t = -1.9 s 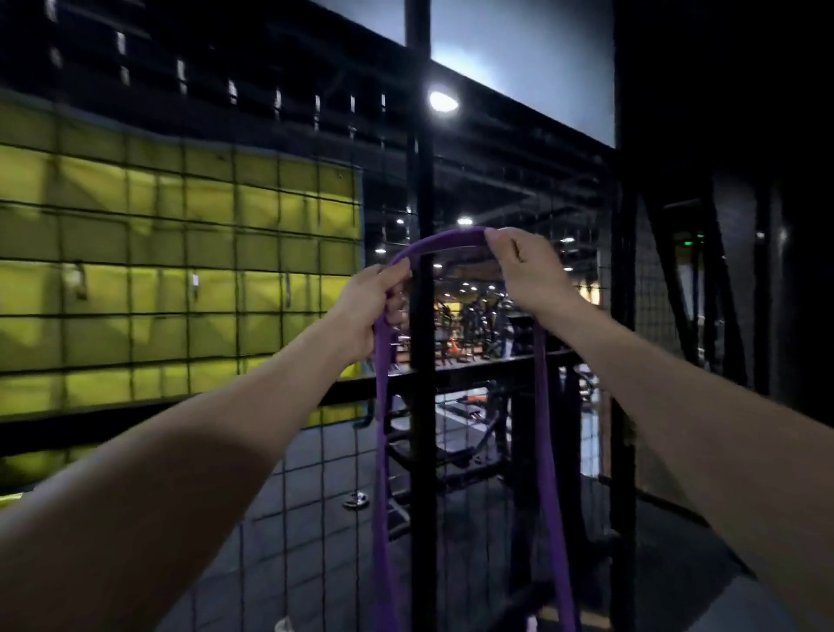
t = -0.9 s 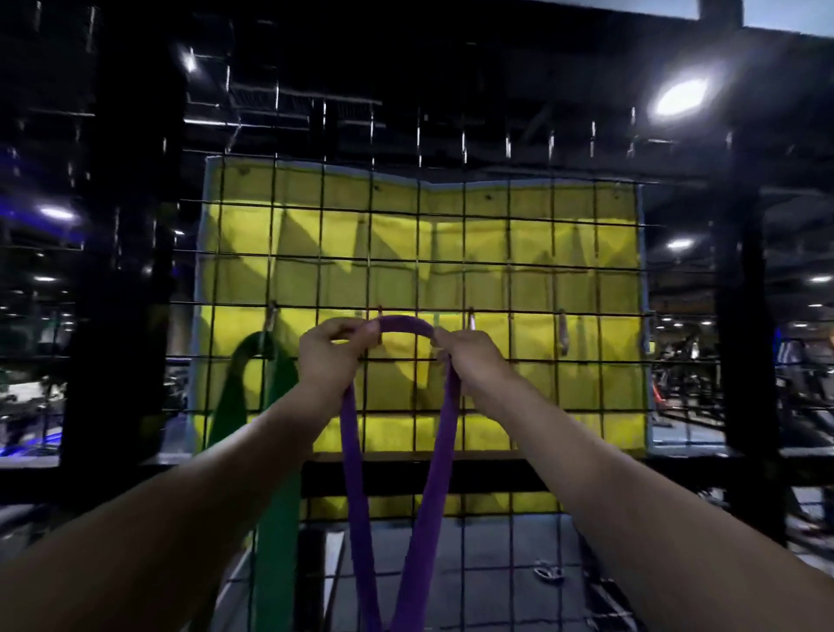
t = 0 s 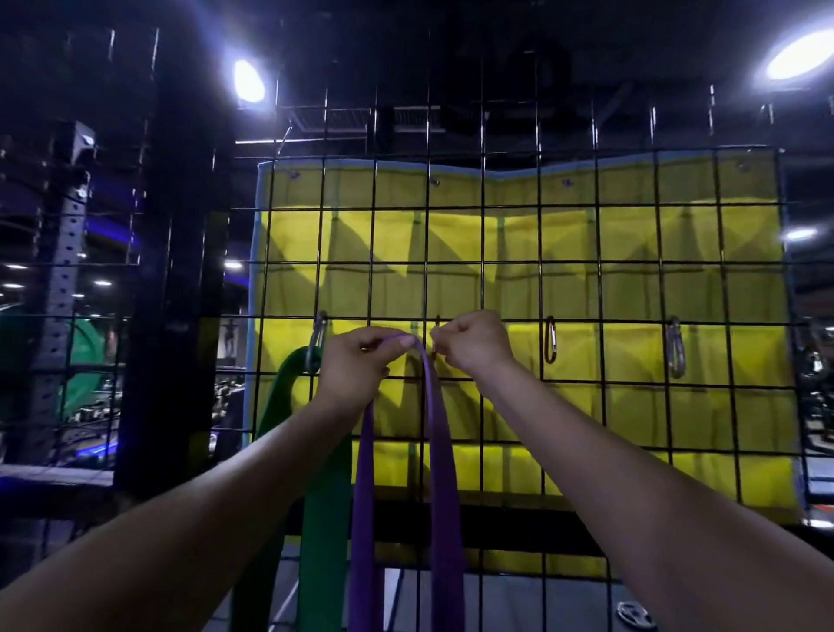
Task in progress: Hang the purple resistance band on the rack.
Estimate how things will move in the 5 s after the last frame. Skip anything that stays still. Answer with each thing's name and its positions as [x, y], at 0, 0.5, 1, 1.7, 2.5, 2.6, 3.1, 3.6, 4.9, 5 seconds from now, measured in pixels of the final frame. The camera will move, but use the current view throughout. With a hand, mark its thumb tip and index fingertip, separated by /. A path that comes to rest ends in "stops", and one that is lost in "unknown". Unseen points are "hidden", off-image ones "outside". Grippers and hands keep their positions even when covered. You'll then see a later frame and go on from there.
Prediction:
purple resistance band: [407, 482] [408, 479] [414, 472] [416, 489] [419, 504] [418, 503] [421, 525] [440, 533] [444, 567] [446, 583]
left hand: [411, 335]/[413, 332] [421, 326]/[422, 323] [420, 324]/[422, 323] [425, 341]/[423, 343] [417, 360]/[425, 358] [417, 358]/[425, 358] [411, 369]/[427, 343] [409, 368]/[428, 344] [405, 484]/[408, 411] [406, 500]/[412, 428]
right hand: [432, 327]/[434, 341] [425, 322]/[429, 328] [428, 321]/[430, 326] [426, 326]/[428, 331] [429, 328]/[433, 335] [430, 329]/[431, 335] [446, 383]/[431, 353] [475, 363]/[439, 332] [456, 477]/[468, 413] [459, 501]/[467, 425]

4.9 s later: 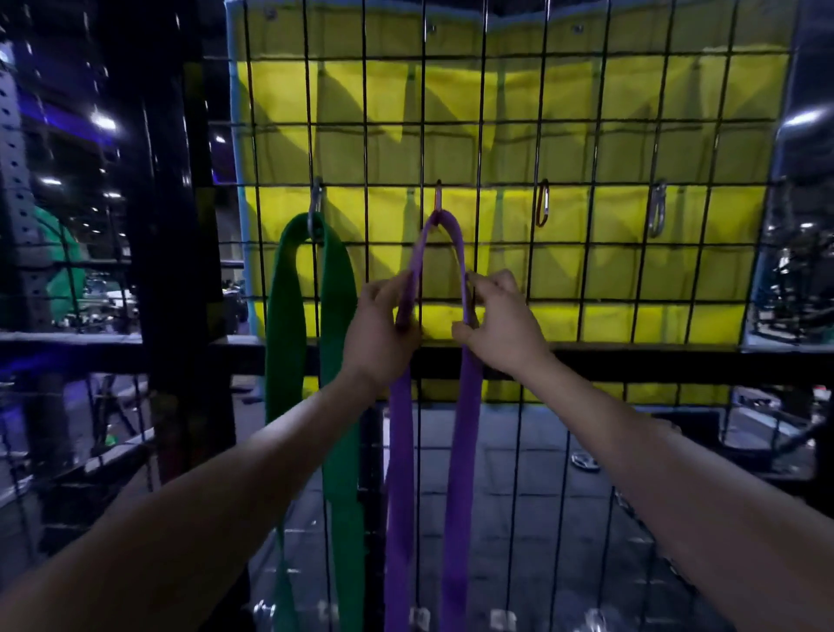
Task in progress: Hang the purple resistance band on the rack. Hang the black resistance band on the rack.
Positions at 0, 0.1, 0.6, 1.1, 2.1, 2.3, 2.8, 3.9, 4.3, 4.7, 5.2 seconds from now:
purple resistance band: [435, 417] [436, 434] [437, 453] [446, 343] stops
black resistance band: hidden hidden hidden outside outside outside outside outside outside [743, 549] [599, 407]
left hand: [409, 331]/[409, 270] [410, 343]/[414, 285] [416, 366]/[423, 321] [540, 544]/[540, 496] outside outside outside outside [832, 506]/[816, 490] [713, 305]/[712, 301] [571, 260]/[567, 246]
right hand: [453, 324]/[463, 272] [455, 342]/[463, 282] [454, 370]/[469, 308] [581, 546]/[579, 486] outside outside outside outside outside [740, 319]/[732, 318] [633, 239]/[626, 241]

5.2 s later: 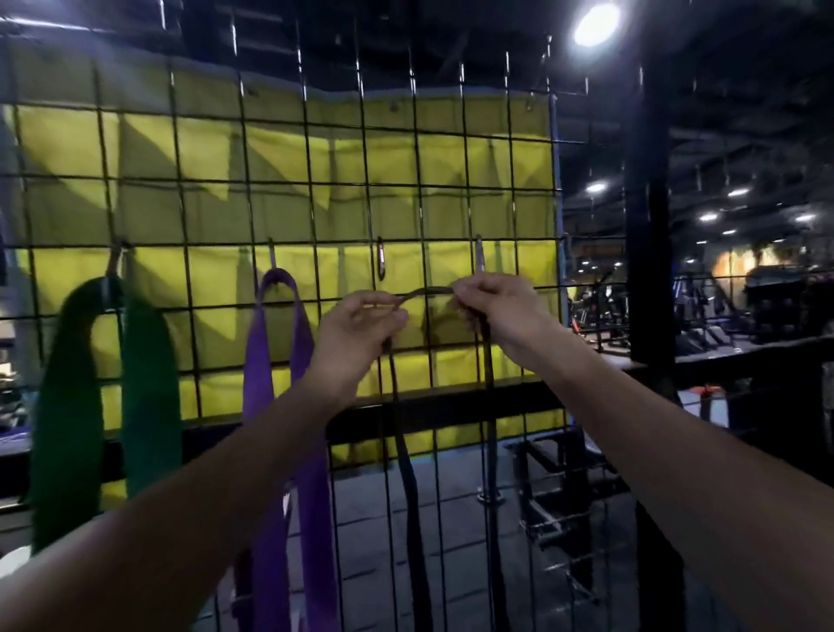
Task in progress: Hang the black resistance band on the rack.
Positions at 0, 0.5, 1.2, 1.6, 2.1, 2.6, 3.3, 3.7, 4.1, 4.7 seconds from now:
black resistance band: [446, 456] [385, 405] [370, 389] [387, 386] [390, 384] [377, 386] [378, 387] [385, 394] [389, 400] [395, 408]
left hand: [405, 313]/[399, 300] [375, 266]/[378, 259] [368, 255]/[370, 245] [374, 247]/[373, 242] [378, 230]/[377, 230] [372, 250]/[371, 249] [371, 259]/[371, 261] [379, 276]/[378, 276] [380, 274]/[382, 270] [379, 274]/[388, 245]
right hand: [457, 290]/[450, 292] [386, 244]/[389, 261] [374, 255]/[381, 254] [377, 249]/[382, 256] [383, 252]/[383, 254] [378, 249]/[382, 256] [376, 250]/[382, 253] [379, 253]/[386, 254] [387, 263]/[385, 261] [408, 279]/[392, 254]

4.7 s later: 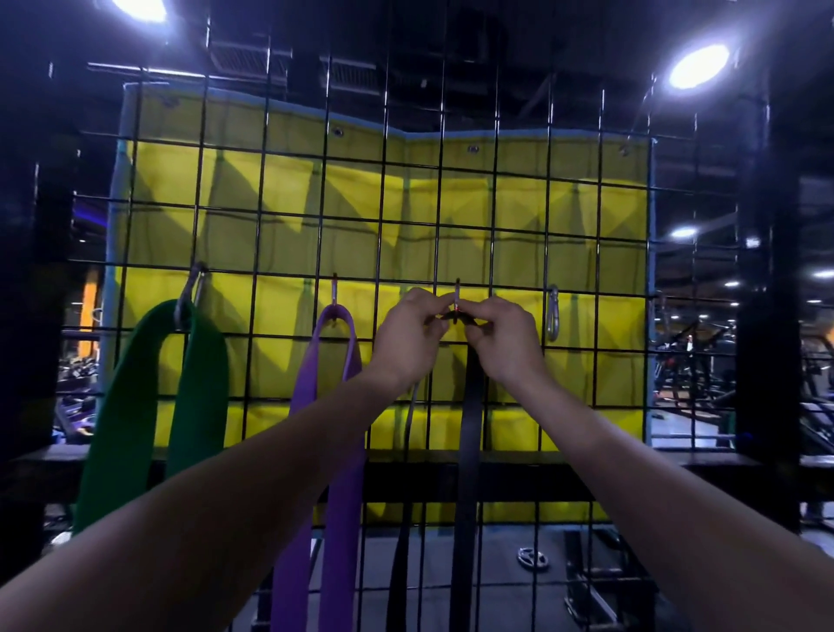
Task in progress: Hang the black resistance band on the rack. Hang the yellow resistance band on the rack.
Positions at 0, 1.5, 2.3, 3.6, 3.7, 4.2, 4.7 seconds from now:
black resistance band: [440, 469] [465, 571] [456, 585] hidden hidden hidden hidden
left hand: [439, 318]/[451, 288] [427, 475]/[425, 400] [436, 590]/[424, 488] unknown
right hand: [470, 326]/[455, 297] [491, 454]/[495, 385] [504, 557]/[510, 462] unknown

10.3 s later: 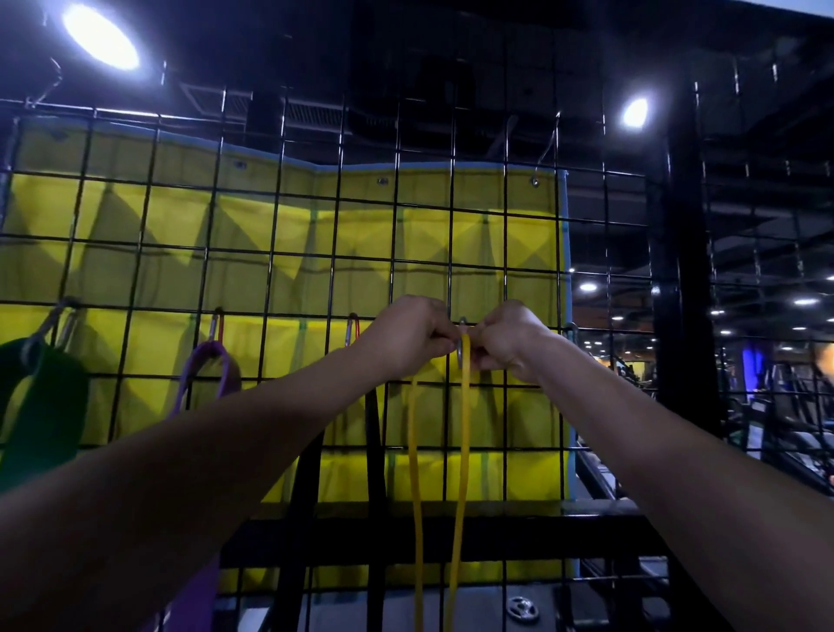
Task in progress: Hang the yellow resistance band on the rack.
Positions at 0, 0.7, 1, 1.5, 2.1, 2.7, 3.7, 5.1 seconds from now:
yellow resistance band: [439, 476] [451, 468] [448, 475] [443, 482] [431, 474] [442, 481] [454, 505] [482, 539]
left hand: [455, 341]/[464, 337] [458, 324]/[467, 321] [454, 333]/[471, 322] [452, 329]/[461, 326] [449, 342]/[449, 350] [446, 335]/[465, 323] [447, 370]/[454, 359] [467, 411]/[469, 384]
right hand: [462, 334]/[468, 341] [460, 335]/[466, 341] [467, 339]/[469, 340] [461, 337]/[464, 340] [462, 341]/[469, 340] [456, 332]/[463, 338] [455, 334]/[461, 348] [490, 376]/[491, 364]

